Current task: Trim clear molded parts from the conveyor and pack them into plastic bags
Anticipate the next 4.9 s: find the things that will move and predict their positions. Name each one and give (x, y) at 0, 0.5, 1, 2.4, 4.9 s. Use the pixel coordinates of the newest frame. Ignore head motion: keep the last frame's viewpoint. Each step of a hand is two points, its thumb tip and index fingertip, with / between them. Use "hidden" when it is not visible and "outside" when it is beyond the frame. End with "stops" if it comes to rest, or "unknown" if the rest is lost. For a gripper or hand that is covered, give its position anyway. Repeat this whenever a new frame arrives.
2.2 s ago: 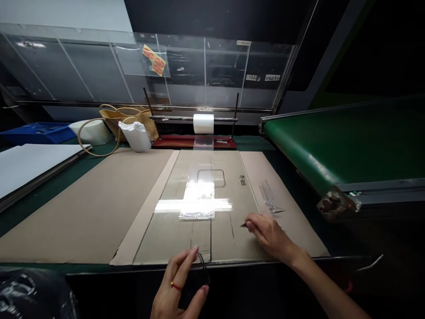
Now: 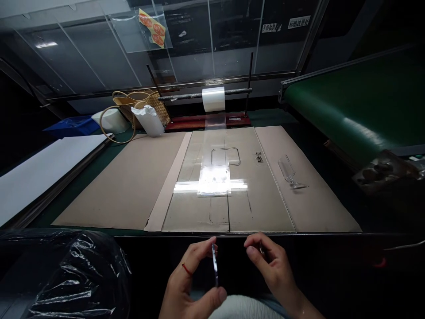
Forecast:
trimming knife: (262, 251) (268, 270) (257, 272) (256, 202) hidden
clear plastic case: (215, 264) (219, 280) (220, 263) (212, 208) (144, 219)
clear plastic bag film from a roll: (215, 162) (215, 162) (215, 162) (207, 172) (203, 168)
right hand: (248, 248)/(246, 251) (264, 301)/(242, 259) (244, 296)/(226, 256) (221, 209)/(217, 198) unknown

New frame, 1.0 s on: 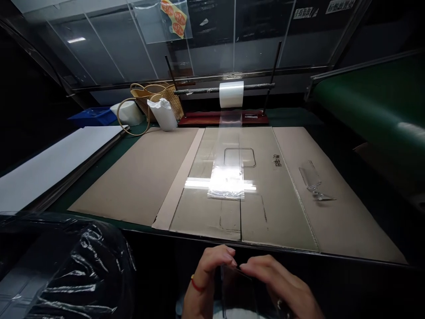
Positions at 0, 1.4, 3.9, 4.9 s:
trimming knife: (282, 306) (275, 213) hidden (261, 193)
clear plastic case: (238, 289) (224, 212) (154, 215) (158, 203)
clear plastic bag film from a roll: (228, 164) (222, 174) (216, 169) (222, 161)
left hand: outside/(231, 265) (219, 250)/(233, 238) (152, 217)/(152, 223) (199, 188)/(203, 181)
right hand: outside/(242, 275) (233, 214)/(229, 202) unknown

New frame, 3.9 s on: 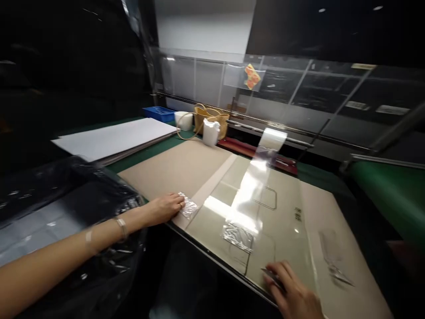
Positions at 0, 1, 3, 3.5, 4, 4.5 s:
trimming knife: hidden (285, 234) outside hidden outside outside
clear plastic case: (186, 206) (192, 200) stops
clear plastic case: (331, 252) (331, 252) hidden hidden outside (236, 318)
clear plastic bag film from a roll: (250, 193) (260, 189) (296, 178) stops
left hand: (185, 207)/(183, 212) (235, 203)/(240, 198) unknown

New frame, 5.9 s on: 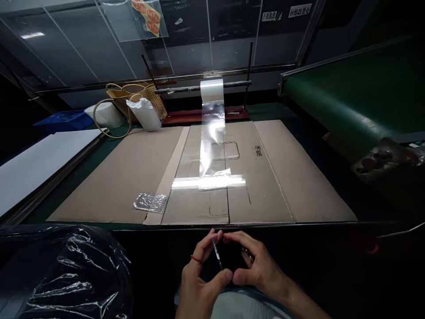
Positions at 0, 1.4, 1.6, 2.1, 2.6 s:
trimming knife: (248, 253) (250, 191) (248, 191) (234, 195) (269, 205)
clear plastic case: (217, 254) (208, 198) stops
clear plastic bag film from a roll: (214, 152) (202, 162) stops
left hand: (229, 269)/(217, 237) (204, 234)/(216, 223) (201, 234)/(215, 223) (199, 233)/(215, 223) (192, 238)/(205, 226)
right hand: (233, 280)/(224, 238) (214, 202)/(209, 190) (214, 202)/(209, 193) (205, 208)/(200, 209) (274, 208)/(263, 204)

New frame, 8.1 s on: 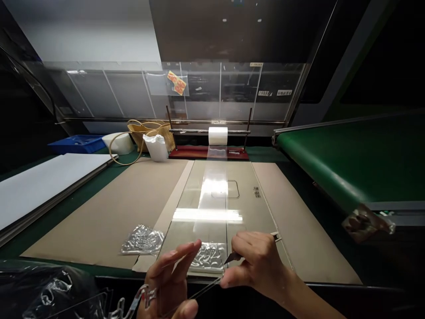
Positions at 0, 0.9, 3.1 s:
trimming knife: (234, 257) (240, 263) (256, 255)
clear molded case pair on a runner: (136, 301) (150, 296) hidden
left hand: (192, 291)/(175, 256) (195, 315)/(183, 261) unknown
right hand: (222, 290)/(243, 264) (230, 312)/(253, 276) (246, 290)/(269, 255)

